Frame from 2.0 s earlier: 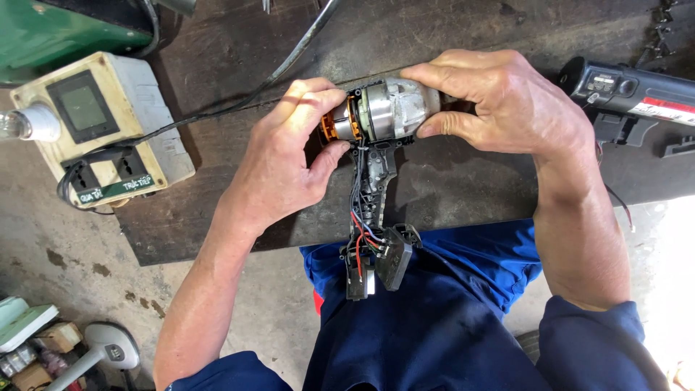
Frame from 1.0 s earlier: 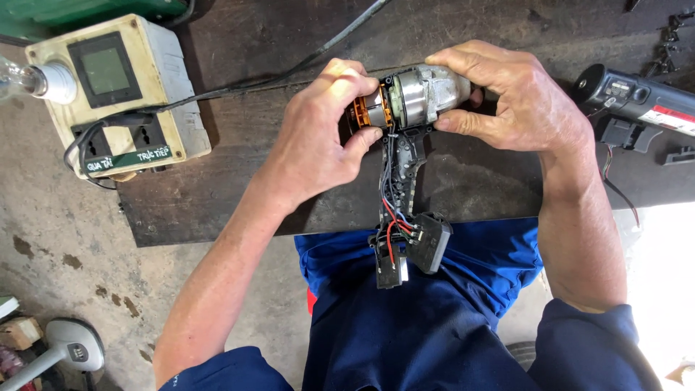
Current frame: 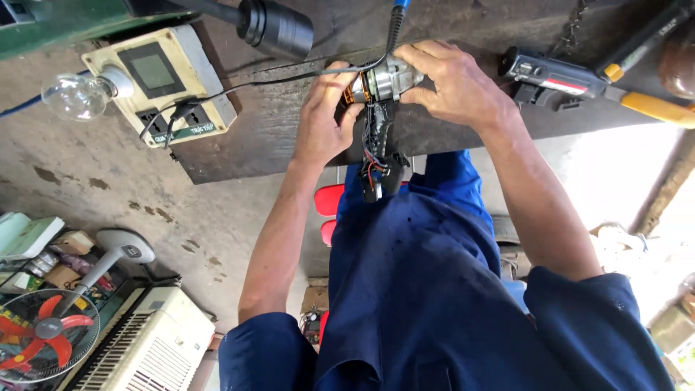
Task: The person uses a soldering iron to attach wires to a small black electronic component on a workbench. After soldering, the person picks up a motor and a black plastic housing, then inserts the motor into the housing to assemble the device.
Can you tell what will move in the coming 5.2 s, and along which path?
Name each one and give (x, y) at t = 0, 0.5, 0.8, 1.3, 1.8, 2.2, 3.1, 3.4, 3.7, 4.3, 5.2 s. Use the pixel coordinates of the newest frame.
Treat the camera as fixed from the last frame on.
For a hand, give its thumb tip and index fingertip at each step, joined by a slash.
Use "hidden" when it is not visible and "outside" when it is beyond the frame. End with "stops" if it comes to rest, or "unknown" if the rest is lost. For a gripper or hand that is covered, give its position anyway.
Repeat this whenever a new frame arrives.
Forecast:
black plastic tool housing: (378, 133) (374, 134) (373, 135) (368, 149) (369, 155) (366, 162) (369, 169) (368, 167) (367, 168) (374, 132) (371, 148)
left hand: (357, 105)/(355, 72) (351, 109)/(334, 61) (347, 108)/(339, 78) (347, 103)/(339, 76) (350, 105)/(344, 75) (351, 104)/(342, 74) (352, 105)/(344, 77) (351, 104)/(343, 79) (351, 105)/(344, 78) (364, 106)/(349, 72) (357, 103)/(350, 79)
right hand: (403, 100)/(396, 55) (418, 92)/(432, 51) (365, 95)/(417, 37) (357, 88)/(407, 46) (361, 90)/(403, 51) (351, 93)/(403, 56) (354, 93)/(393, 58) (359, 87)/(391, 60) (362, 85)/(397, 55) (403, 80)/(400, 82) (359, 97)/(396, 57)

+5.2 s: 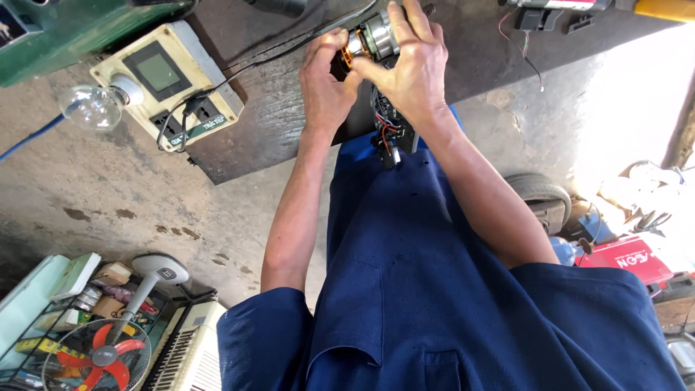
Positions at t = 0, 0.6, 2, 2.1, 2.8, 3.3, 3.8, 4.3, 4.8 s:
black plastic tool housing: (382, 109) (383, 107) (386, 120) (386, 120) (387, 121) (392, 135) (396, 141) stops
left hand: (360, 65)/(349, 40) (358, 75)/(345, 40) (358, 68)/(343, 49) (355, 68)/(342, 45) (353, 65)/(343, 57) stops
right hand: (361, 57)/(392, 5) (362, 53)/(389, 9) (359, 48)/(389, 17) stops

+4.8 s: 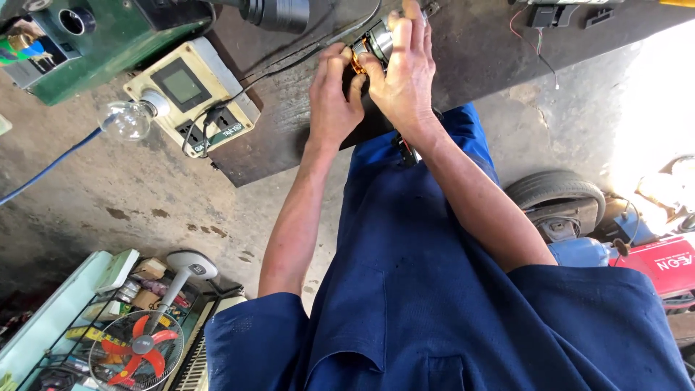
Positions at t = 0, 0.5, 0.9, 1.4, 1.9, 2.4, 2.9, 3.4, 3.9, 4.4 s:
black plastic tool housing: (403, 143) (402, 143) (399, 139) (400, 136) (399, 136) (401, 135) (401, 135) (403, 142) (402, 138) (394, 127)
left hand: (357, 76)/(350, 63) (358, 77)/(350, 61) (368, 82)/(346, 53) (349, 72)/(341, 43) (351, 69)/(341, 40) (352, 67)/(343, 43) (358, 68)/(340, 42) (352, 66)/(344, 46) (357, 66)/(343, 44) (345, 59)/(347, 40)

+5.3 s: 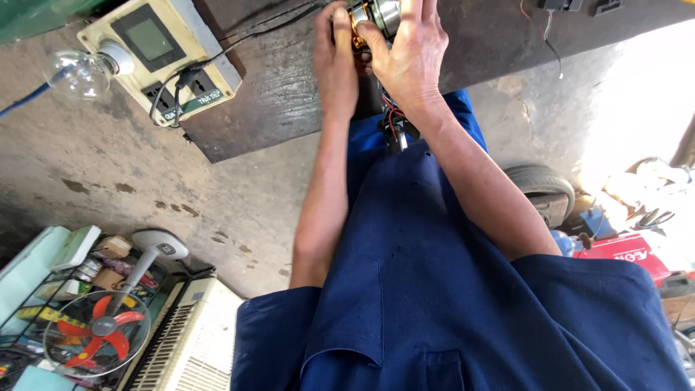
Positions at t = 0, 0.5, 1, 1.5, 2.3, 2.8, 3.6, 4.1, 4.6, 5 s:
silver motor and gearbox with orange end: (378, 16) (374, 19) (386, 19) (380, 20) (364, 38) (364, 41) (364, 39) (365, 39) stops
black plastic tool housing: (389, 103) (386, 75) (388, 74) (385, 71) (385, 75) (386, 73) (389, 71) (388, 69) (394, 66) (395, 69)
small black electronic module with wires: hidden (410, 121) (404, 126) (405, 122) (401, 126) (415, 115) (420, 118) (423, 118) stops
left hand: (338, 15)/(345, 7) (341, 20)/(345, 2) (362, 23)/outside (358, 32)/outside (368, 99)/(368, 91) (380, 131)/(386, 112) (381, 104)/(380, 102) (392, 86)/(398, 102) (399, 80)/(393, 112) (392, 74)/(400, 97)
right hand: (362, 21)/outside (392, 9)/(419, 8) (410, 16)/(421, 10) (440, 26)/(465, 42) (408, 112)/(405, 102) (402, 136)/(408, 103) (411, 137)/(417, 100) (407, 134)/(425, 102) (410, 134)/(428, 104) (411, 131)/(431, 111)

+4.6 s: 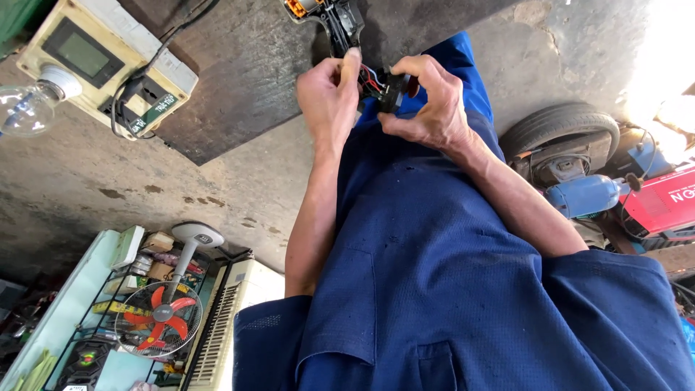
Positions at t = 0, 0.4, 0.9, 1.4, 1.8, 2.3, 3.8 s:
silver motor and gearbox with orange end: (307, 5) (311, 5) (311, 2) (312, 1) outside outside outside
black plastic tool housing: (345, 36) (351, 37) (349, 38) (354, 41) stops
left hand: (354, 52)/(357, 90) (348, 44)/(365, 69) (344, 47)/(333, 45) (347, 44)/(345, 46) (350, 42)/(348, 47) (348, 45)/(345, 40) (348, 48)/(351, 37)
right hand: (382, 112)/(395, 74) (380, 109)/(400, 81) (379, 110)/(387, 93) (379, 114)/(394, 99) (393, 94)/(408, 85) (380, 62)/(382, 70) (388, 64)/(379, 71)

